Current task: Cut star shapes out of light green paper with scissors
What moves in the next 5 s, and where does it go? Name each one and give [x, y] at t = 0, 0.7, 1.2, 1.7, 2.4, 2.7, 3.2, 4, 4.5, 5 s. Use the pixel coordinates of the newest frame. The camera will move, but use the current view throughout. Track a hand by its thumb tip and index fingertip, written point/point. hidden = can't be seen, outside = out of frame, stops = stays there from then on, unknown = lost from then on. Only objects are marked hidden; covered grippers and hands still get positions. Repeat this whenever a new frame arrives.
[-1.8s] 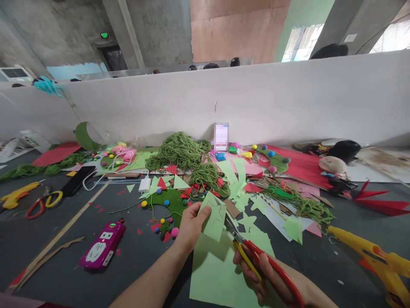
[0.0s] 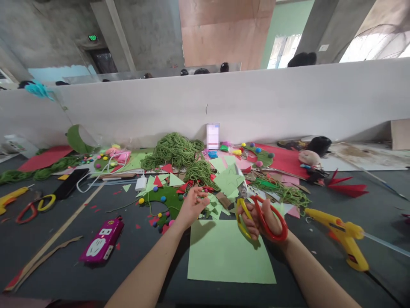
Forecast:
red and yellow handled scissors: [250, 214] [238, 224] [238, 226] stops
small light green paper piece with star outline: [229, 181] [210, 198] [206, 198] [202, 198] [207, 202] [207, 202] [209, 204] [212, 206] stops
left hand: [209, 196]/[204, 194] [208, 194]/[205, 198] [205, 193]/[200, 191] [207, 195]/[204, 198] [212, 199]/[207, 202] [212, 199]/[207, 204] [213, 199]/[212, 202] [211, 198]/[209, 205] stops
right hand: [265, 197]/[238, 215] [239, 221]/[227, 236] [242, 224]/[229, 241] unknown

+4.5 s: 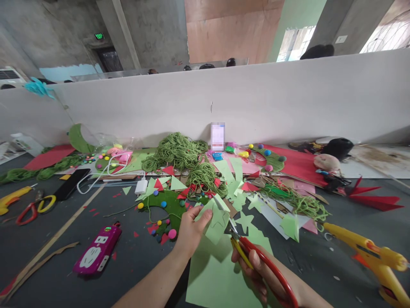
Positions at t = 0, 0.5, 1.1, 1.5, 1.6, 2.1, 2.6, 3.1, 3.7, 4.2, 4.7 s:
red and yellow handled scissors: [245, 247] [245, 247] [244, 247] [244, 247] [244, 247] [243, 247] [245, 246] [244, 244] [245, 239] [242, 240] [238, 246]
small light green paper piece with star outline: [216, 218] [216, 218] [217, 217] [217, 218] [217, 218] [217, 218] [216, 213] [212, 211] [214, 208] [212, 207] [203, 210]
left hand: [214, 209]/[213, 217] [214, 209]/[212, 218] [215, 209]/[213, 218] [214, 209]/[212, 219] [215, 209]/[212, 219] [215, 209]/[212, 218] [218, 216]/[227, 221] [216, 209]/[215, 222] [212, 213]/[216, 215] [224, 220]/[222, 233] [213, 209]/[216, 215]
right hand: [248, 249]/[231, 261] [246, 251]/[232, 261] [247, 248]/[229, 259] [246, 253]/[232, 263] [246, 253]/[232, 262] [245, 255]/[234, 264] [245, 252]/[234, 258] [248, 244]/[229, 257] [249, 243]/[235, 253] [245, 247]/[233, 252] [240, 255]/[228, 259]

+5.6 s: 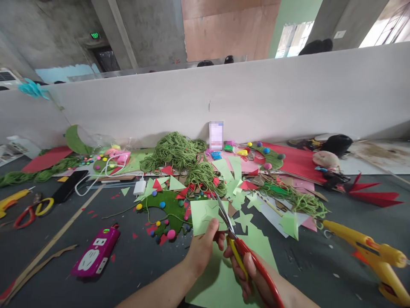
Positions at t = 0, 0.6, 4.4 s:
small light green paper piece with star outline: [206, 216] [206, 216] [202, 207]
left hand: [217, 215]/[221, 245] [215, 214]/[218, 244] [212, 207]/[213, 229]

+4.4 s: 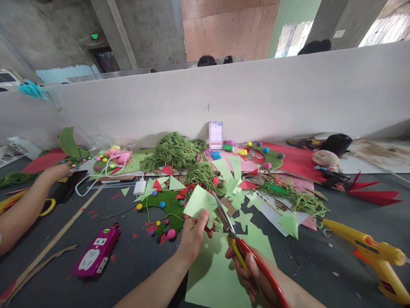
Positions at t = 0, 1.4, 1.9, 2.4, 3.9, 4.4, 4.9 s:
left hand: [211, 207]/[213, 228] [214, 210]/[216, 230] [214, 210]/[221, 224] [210, 208]/[209, 225] stops

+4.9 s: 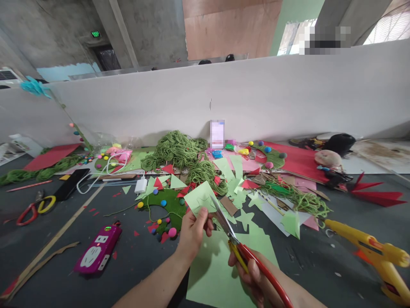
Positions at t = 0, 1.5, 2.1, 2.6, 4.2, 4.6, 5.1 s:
small light green paper piece with star outline: [201, 199] [203, 198] [203, 198] [203, 198] [208, 211] stops
left hand: [208, 206]/[212, 222] [207, 203]/[204, 220] [205, 203]/[206, 220] [206, 202]/[204, 210] [210, 206]/[209, 218] [209, 206]/[208, 217] [213, 208]/[211, 220]

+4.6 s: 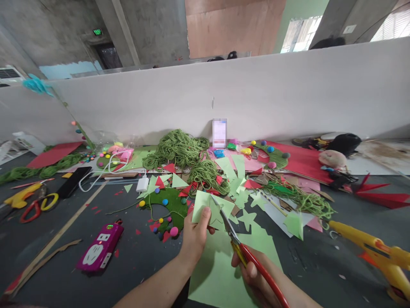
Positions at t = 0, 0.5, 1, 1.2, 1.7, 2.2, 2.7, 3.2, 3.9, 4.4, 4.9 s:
small light green paper piece with star outline: [211, 210] [213, 211] [212, 211] [212, 211] [211, 206] [212, 208] [212, 207] [207, 201] [206, 202] [207, 205] [208, 205]
left hand: [212, 206]/[211, 216] [216, 208]/[213, 220] [214, 207]/[214, 220] [213, 207]/[214, 219] [216, 208]/[219, 223] [220, 210]/[219, 229] [218, 210]/[217, 226] [208, 202]/[206, 212] [208, 204]/[210, 231] [211, 205]/[213, 232] [217, 208]/[224, 228]
right hand: [245, 260]/[231, 268] [246, 259]/[229, 264] [245, 260]/[232, 266] [245, 260]/[232, 267] [245, 254]/[231, 260] [248, 256]/[232, 260] [249, 257]/[233, 263] [245, 253]/[232, 263] [241, 255]/[229, 266] [241, 256]/[228, 264] [241, 252]/[229, 261]

